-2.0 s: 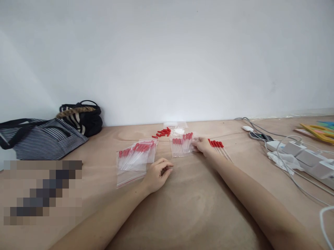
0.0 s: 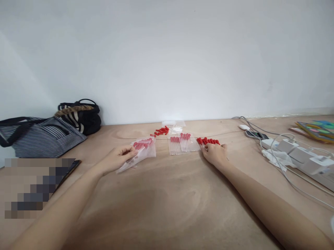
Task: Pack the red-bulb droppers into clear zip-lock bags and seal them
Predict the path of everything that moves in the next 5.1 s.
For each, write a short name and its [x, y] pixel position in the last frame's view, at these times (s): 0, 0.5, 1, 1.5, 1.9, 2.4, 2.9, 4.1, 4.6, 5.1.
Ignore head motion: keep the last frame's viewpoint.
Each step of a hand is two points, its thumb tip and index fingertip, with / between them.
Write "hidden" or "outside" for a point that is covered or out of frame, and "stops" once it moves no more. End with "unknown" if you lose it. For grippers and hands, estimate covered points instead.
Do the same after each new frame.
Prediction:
clear zip-lock bag: [133, 160] [180, 184] [171, 176] [170, 176] [168, 176] [167, 175] [167, 175] [166, 168] stops
small bunch of red-bulb droppers: [201, 143] [201, 143] [201, 143] [201, 143] [201, 143] [201, 143] [201, 143] [202, 145] [205, 141] [192, 159]
left hand: [141, 151]/[133, 159] [182, 193]/[181, 165] [177, 185]/[169, 163] [180, 188]/[177, 166] unknown
right hand: [203, 145]/[206, 150] [202, 146]/[204, 147] [186, 174]/[185, 175] [186, 177]/[182, 177] [185, 186]/[177, 179] [178, 187]/[177, 177] [177, 193]/[167, 174] [202, 148]/[202, 146] [202, 143]/[204, 144] [186, 162]/[189, 160]

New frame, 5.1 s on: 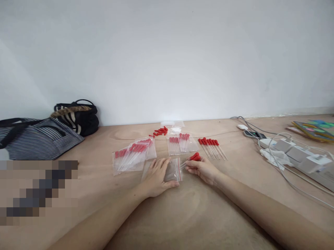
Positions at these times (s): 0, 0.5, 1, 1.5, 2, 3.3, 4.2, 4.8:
small bunch of red-bulb droppers: [191, 160] [180, 167] [180, 168] [171, 171] [172, 171] [171, 169] stops
small bunch of red-bulb droppers: [206, 147] [206, 147] [206, 147] [206, 147] [206, 147] [202, 140] [198, 152] [193, 162]
left hand: [180, 183]/[172, 159] [179, 183]/[172, 160] [180, 184]/[174, 160] [180, 182]/[175, 159] [173, 177]/[174, 160] [166, 178]/[168, 168] [166, 177]/[165, 168] [165, 178]/[165, 169]
right hand: [185, 162]/[188, 160] [184, 167]/[181, 165] [187, 169]/[184, 164] [177, 173]/[176, 170] [182, 164]/[180, 164] [202, 146]/[205, 151] unknown

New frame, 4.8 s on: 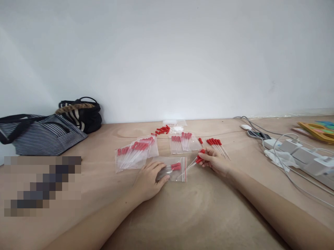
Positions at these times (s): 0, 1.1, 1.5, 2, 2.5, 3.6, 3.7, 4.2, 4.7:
small bunch of red-bulb droppers: [196, 161] [197, 164] [187, 169] [181, 171] [178, 172] [174, 168] [173, 169] hidden hidden
left hand: [167, 176]/[167, 167] [167, 176]/[167, 167] [169, 178]/[167, 166] [167, 176]/[167, 163] [166, 177]/[168, 158] [167, 177]/[166, 155] stops
right hand: [198, 155]/[200, 155] [199, 160]/[201, 158] [189, 170]/[190, 164] [187, 169]/[187, 169] [187, 173]/[179, 168] [184, 170]/[181, 163] [183, 171]/[180, 166] [176, 164]/[180, 166] [189, 159]/[186, 158]

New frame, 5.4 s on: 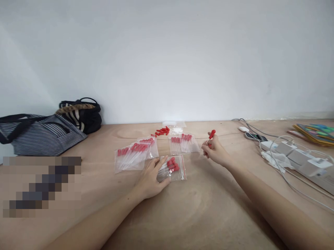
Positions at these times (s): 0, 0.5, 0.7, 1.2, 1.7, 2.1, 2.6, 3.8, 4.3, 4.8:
clear zip-lock bag: [170, 169] [169, 168] [169, 169] [169, 169] [168, 169] [167, 169] [178, 171] [174, 158] stops
red-bulb dropper: [210, 140] [187, 164] [196, 157] [192, 161] [179, 173] hidden hidden hidden hidden hidden
left hand: [167, 178]/[167, 157] [168, 178]/[167, 157] [167, 178]/[167, 157] [167, 178]/[167, 157] [167, 178]/[168, 157] [166, 178]/[168, 157] [170, 178]/[173, 160] [171, 168]/[165, 172] [171, 167]/[167, 168] [170, 168]/[167, 171]
right hand: [202, 147]/[203, 141] [194, 151]/[190, 159] [204, 145]/[199, 152] [197, 151]/[195, 156] [182, 175]/[181, 173] [176, 174]/[179, 167] [191, 171]/[191, 174] [184, 168]/[183, 169] [183, 170]/[183, 170] [176, 167]/[175, 162]

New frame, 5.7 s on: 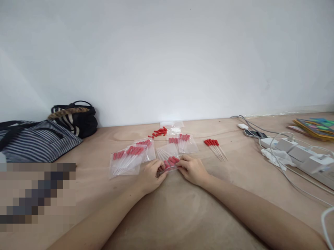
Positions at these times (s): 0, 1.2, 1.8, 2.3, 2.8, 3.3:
left hand: [164, 172]/[164, 173] [162, 171]/[165, 172] [167, 172]/[169, 173] stops
right hand: [179, 167]/[176, 167] [183, 169]/[182, 169] [179, 171]/[180, 172] [176, 171]/[178, 175] [177, 172]/[178, 175] [184, 170]/[181, 170]

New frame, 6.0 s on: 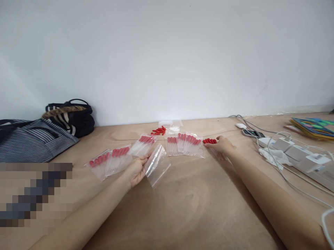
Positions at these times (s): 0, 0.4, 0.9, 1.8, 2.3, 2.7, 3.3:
clear zip-lock bag: [148, 155] [164, 176] [165, 180] [168, 180] [161, 183] stops
bunch of red-bulb droppers: [213, 146] [214, 146] [208, 148] [196, 152] stops
right hand: [206, 144]/[216, 141] [208, 147]/[213, 146] [204, 149]/[205, 149] [194, 150]/[199, 147] [204, 159]/[199, 157] [203, 162]/[203, 163] [195, 172]/[194, 167]

